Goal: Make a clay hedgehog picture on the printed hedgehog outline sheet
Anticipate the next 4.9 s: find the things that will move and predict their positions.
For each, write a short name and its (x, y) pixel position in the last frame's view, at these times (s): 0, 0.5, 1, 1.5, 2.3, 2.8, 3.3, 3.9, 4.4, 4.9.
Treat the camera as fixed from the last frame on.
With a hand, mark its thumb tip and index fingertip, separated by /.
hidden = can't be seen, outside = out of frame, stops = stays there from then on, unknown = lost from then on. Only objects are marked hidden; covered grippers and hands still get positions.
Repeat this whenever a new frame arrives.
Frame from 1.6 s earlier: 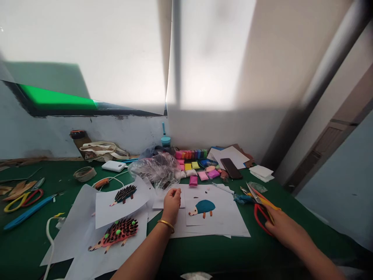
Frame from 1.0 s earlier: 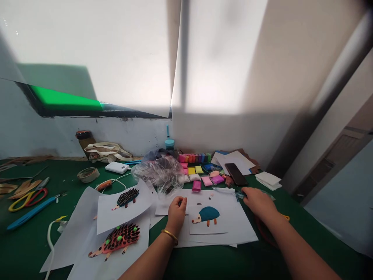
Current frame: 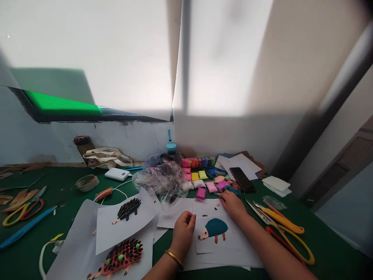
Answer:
left hand: (196, 214)/(195, 222) (198, 207)/(198, 214) (193, 206)/(194, 213) (197, 205)/(197, 211) (197, 202)/(197, 208) (197, 203)/(197, 209) (196, 214)/(196, 214) (195, 215)/(195, 216) (194, 210)/(195, 212) (195, 216)/(196, 219)
right hand: (222, 198)/(219, 199) (213, 210)/(209, 212) (205, 208)/(204, 209) (223, 209)/(220, 209) (213, 201)/(211, 201) (220, 195)/(218, 193) (224, 205)/(218, 202) stops

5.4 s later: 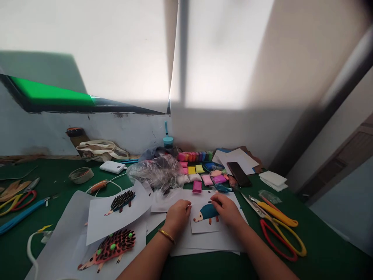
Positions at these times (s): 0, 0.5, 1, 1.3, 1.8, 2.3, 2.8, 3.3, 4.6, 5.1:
left hand: (189, 206)/(190, 206) (191, 210)/(190, 214) (191, 210)/(190, 214) (191, 209)/(190, 214) (191, 209)/(190, 214) (191, 209)/(190, 214) (191, 210)/(191, 213) (193, 198)/(197, 200) (187, 194)/(187, 200) (189, 195)/(188, 201)
right hand: (214, 201)/(209, 199) (206, 206)/(204, 209) (205, 208)/(203, 210) (205, 208)/(203, 210) (207, 207)/(203, 206) (206, 206)/(203, 210) (206, 208)/(205, 211) (207, 205)/(202, 204) (208, 208)/(203, 208) (207, 208)/(205, 212)

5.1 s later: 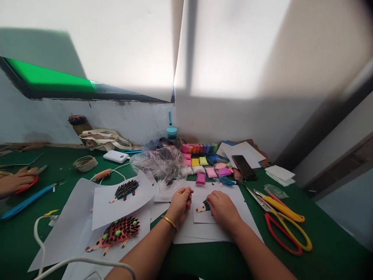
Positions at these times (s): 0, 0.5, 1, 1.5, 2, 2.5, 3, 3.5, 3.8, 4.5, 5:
left hand: (193, 187)/(191, 192) (193, 187)/(192, 192) (193, 187)/(192, 193) (195, 187)/(194, 194) (195, 187)/(194, 194) (196, 187)/(195, 195) (195, 188)/(196, 195) (193, 201)/(196, 202) (191, 202)/(195, 204) (191, 200)/(192, 204) (192, 196)/(194, 195)
right hand: (210, 200)/(208, 203) (210, 202)/(207, 205) (213, 203)/(211, 204) (209, 201)/(206, 204) (212, 199)/(208, 200) (209, 201)/(205, 201) (211, 198)/(206, 199) (220, 194)/(214, 194) (225, 193)/(218, 190) (208, 197)/(204, 200) (209, 197)/(203, 196)

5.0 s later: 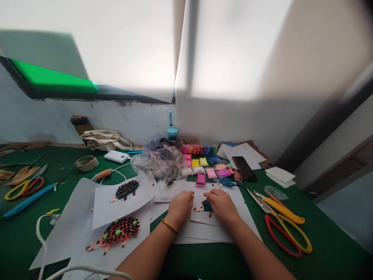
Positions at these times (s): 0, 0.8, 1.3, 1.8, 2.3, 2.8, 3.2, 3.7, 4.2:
left hand: (192, 196)/(194, 195) (203, 194)/(207, 204) (190, 188)/(192, 192) (194, 199)/(196, 201) (195, 201)/(195, 205) (194, 202)/(195, 204) (195, 204)/(201, 201) (199, 208)/(205, 204) (199, 208)/(205, 205)
right hand: (209, 197)/(203, 197) (204, 204)/(201, 205) (222, 191)/(220, 190) (212, 202)/(209, 204) (210, 204)/(207, 206) (210, 204)/(207, 206) (212, 204)/(211, 205) (210, 203)/(207, 203) (209, 202)/(207, 205)

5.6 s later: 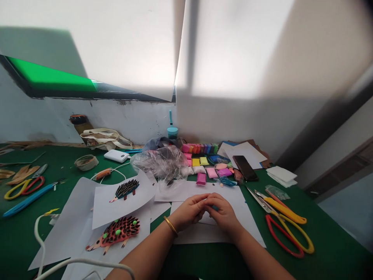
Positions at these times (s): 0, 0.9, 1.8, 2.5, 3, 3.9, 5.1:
left hand: (208, 201)/(212, 195) (192, 187)/(194, 190) (193, 188)/(194, 191) (197, 191)/(201, 195) (202, 195)/(204, 197) (194, 191)/(196, 193) (200, 201)/(204, 202)
right hand: (204, 205)/(202, 207) (210, 205)/(208, 208) (211, 206)/(210, 206) (206, 205)/(203, 202) (210, 203)/(207, 204) (211, 209)/(209, 212) (213, 207)/(212, 208)

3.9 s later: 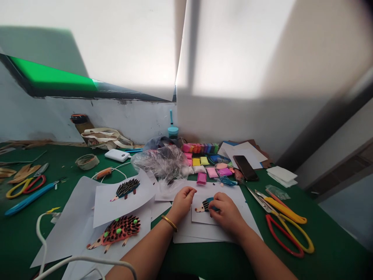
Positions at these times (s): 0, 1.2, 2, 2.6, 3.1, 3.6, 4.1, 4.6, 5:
left hand: (195, 191)/(196, 193) (200, 201)/(204, 202) (204, 208)/(204, 211) (204, 208)/(204, 211) (203, 207)/(203, 209) (203, 207)/(203, 210) (195, 187)/(199, 192) (192, 185)/(204, 197) (190, 184)/(195, 192)
right hand: (212, 208)/(209, 211) (213, 207)/(212, 208) (213, 208)/(211, 210) (213, 207)/(211, 211) (213, 204)/(211, 208) (212, 205)/(211, 209) (213, 201)/(209, 200) (199, 205)/(197, 207) (211, 191)/(212, 194)

